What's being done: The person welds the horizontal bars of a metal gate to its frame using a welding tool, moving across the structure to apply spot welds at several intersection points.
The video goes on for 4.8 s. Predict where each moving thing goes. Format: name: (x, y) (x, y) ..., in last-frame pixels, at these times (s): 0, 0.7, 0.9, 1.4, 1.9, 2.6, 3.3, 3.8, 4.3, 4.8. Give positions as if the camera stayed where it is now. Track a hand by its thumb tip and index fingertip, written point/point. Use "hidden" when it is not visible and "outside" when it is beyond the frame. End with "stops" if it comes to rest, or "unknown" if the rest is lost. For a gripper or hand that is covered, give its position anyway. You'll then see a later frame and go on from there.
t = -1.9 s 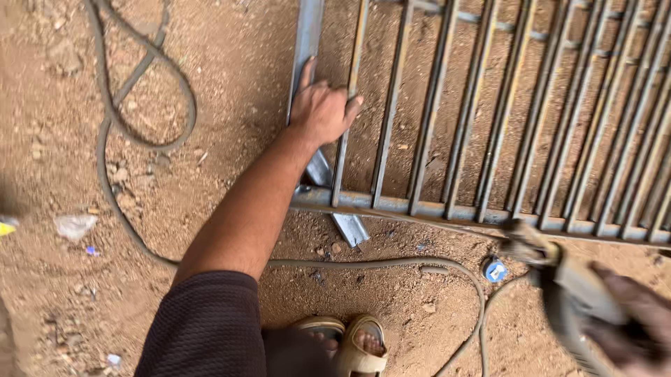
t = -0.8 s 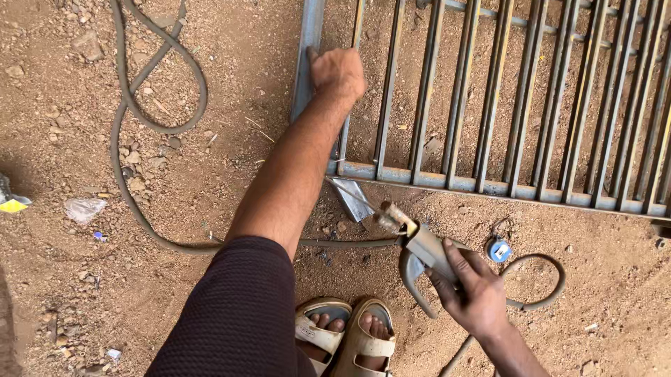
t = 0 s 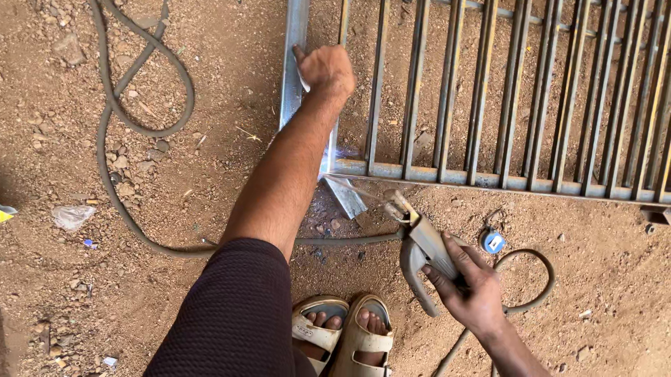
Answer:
welding electrode holder with rod: (428, 243) (435, 261) (433, 263) (427, 263) (429, 262) (448, 258) (447, 261) (439, 259) (433, 259) (432, 262)
left hand: (337, 66)/(337, 81) (332, 62)/(331, 73) (331, 65)/(330, 72) (338, 68)/(327, 68) (341, 70)/(324, 64) (355, 54)/(323, 38) (340, 87)/(336, 80) (342, 83)/(332, 75) stops
right hand: (431, 275)/(444, 240) (430, 291)/(448, 261) (426, 292)/(445, 262) (420, 293)/(437, 261) (424, 294)/(440, 261) (441, 287)/(464, 259) (441, 292)/(458, 260) (432, 290)/(449, 259) (428, 291)/(445, 260) (427, 294)/(443, 263)

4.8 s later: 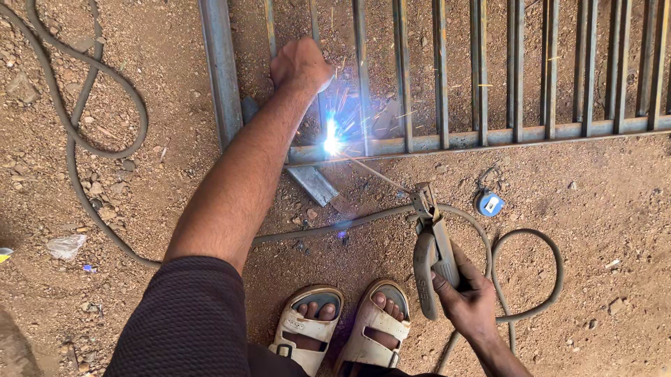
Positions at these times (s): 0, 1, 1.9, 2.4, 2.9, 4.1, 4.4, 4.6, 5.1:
welding electrode holder with rod: (437, 245) (461, 250) (442, 234) (443, 235) (440, 236) (445, 232) (459, 235) (490, 237) (471, 241)
left hand: (323, 68)/(312, 58) (350, 75)/(320, 79) (343, 79)/(332, 75) (342, 76)/(329, 77) (342, 78)/(328, 75) (347, 78)/(330, 73) (349, 56)/(312, 30) (383, 52)/(348, 39) (371, 65)/(354, 66)
right hand: (433, 279)/(450, 245) (456, 277)/(477, 249) (435, 262)/(457, 234) (437, 266)/(457, 236) (436, 265)/(450, 240) (441, 266)/(457, 234) (460, 262)/(476, 233) (484, 266)/(504, 238) (465, 271)/(485, 243)

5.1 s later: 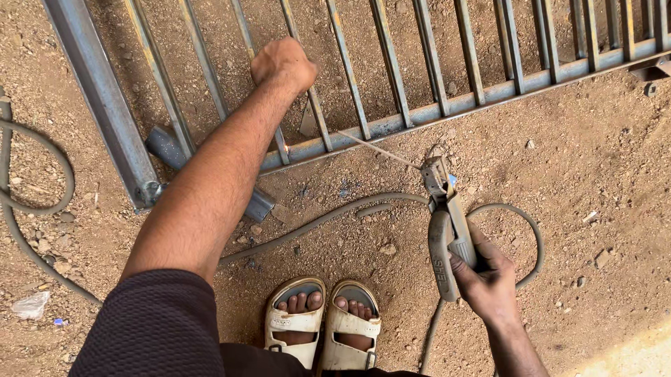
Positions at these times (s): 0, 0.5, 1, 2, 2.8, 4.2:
welding electrode holder with rod: (450, 225) (444, 223) (440, 223) (445, 221) (459, 217) (586, 181)
left hand: (311, 68)/(294, 73) (309, 69)/(295, 75) (313, 64)/(295, 66) (315, 70)/(297, 77) (314, 67)/(289, 72) (315, 121)/(305, 121)
right hand: (449, 257)/(465, 223) (443, 257)/(462, 224) (439, 257)/(458, 223) (446, 252)/(456, 220) (467, 250)/(477, 217) (557, 239)/(598, 203)

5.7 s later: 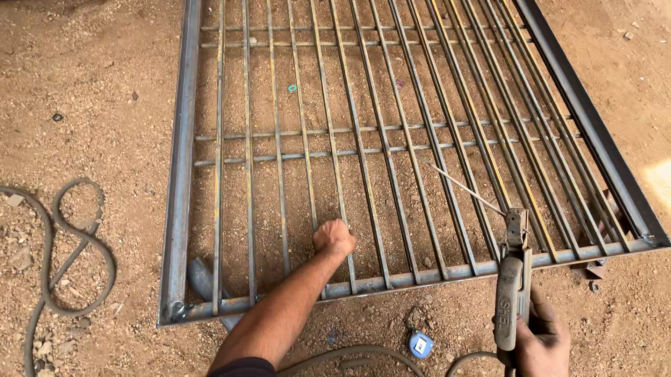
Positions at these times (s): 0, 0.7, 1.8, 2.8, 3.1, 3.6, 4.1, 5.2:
welding electrode holder with rod: (516, 274) (440, 318) (428, 326) (417, 328) (415, 327) (415, 325) (427, 324) (438, 263)
left hand: (351, 233)/(341, 239) (321, 230)/(311, 234) (318, 232)/(308, 235) (315, 232)/(303, 235) (314, 230)/(304, 235) (312, 234)/(302, 238) (317, 232)/(304, 230) (339, 197)/(317, 200)
right hand: (512, 311)/(525, 284) (447, 343)/(452, 313) (435, 347)/(436, 320) (424, 350)/(427, 324) (423, 351)/(428, 325) (426, 350)/(428, 325) (442, 347)/(444, 320) (455, 276)/(451, 251)

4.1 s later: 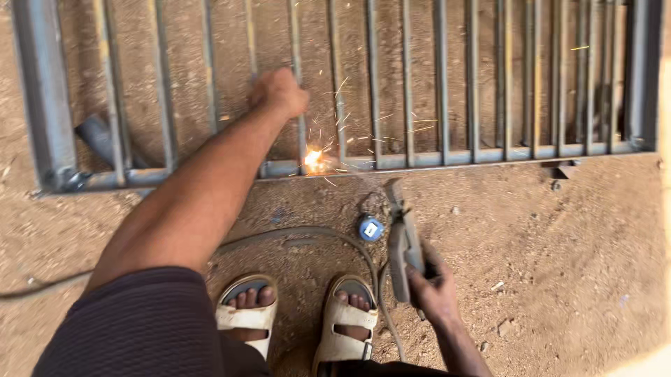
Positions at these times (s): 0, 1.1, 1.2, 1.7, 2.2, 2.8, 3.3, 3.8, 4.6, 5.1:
welding electrode holder with rod: (405, 239) (450, 192) (446, 204) (417, 223) (417, 234) (410, 241) (407, 240) (404, 242) (408, 241) (448, 240)
left hand: (306, 93)/(289, 84) (348, 48)/(313, 43) (353, 60)/(312, 52) (333, 76)/(313, 72) (329, 78)/(313, 80) (319, 80)/(311, 82) (323, 78)/(309, 76) (321, 78)/(307, 76) (322, 84)/(309, 78) (365, 31)/(340, 6)
right hand: (411, 269)/(426, 239) (465, 217)/(475, 184) (453, 228)/(464, 193) (419, 248)/(428, 223) (417, 261)/(426, 235) (409, 269)/(417, 244) (403, 267)/(409, 247) (402, 268)/(404, 249) (406, 266)/(407, 244) (447, 264)/(444, 245)

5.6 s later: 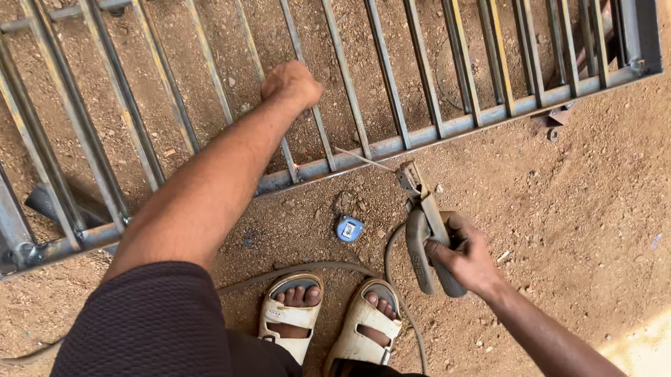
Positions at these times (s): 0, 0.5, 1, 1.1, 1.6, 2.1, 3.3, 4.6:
welding electrode holder with rod: (428, 220) (430, 226) (426, 214) (429, 214) (421, 221) (411, 214) (403, 210) (402, 211)
left hand: (318, 92)/(304, 98) (321, 88)/(303, 87) (325, 73)/(310, 87) (332, 78)/(315, 90) (319, 87)/(302, 88) (300, 77)/(290, 82) (297, 78)/(287, 84) (295, 76)/(287, 90)
right hand: (434, 249)/(433, 231) (433, 250)/(435, 228) (423, 238)/(427, 220) (426, 241)/(431, 224) (423, 246)/(423, 228) (414, 241)/(416, 224) (403, 238)/(406, 220) (403, 237)/(405, 216)

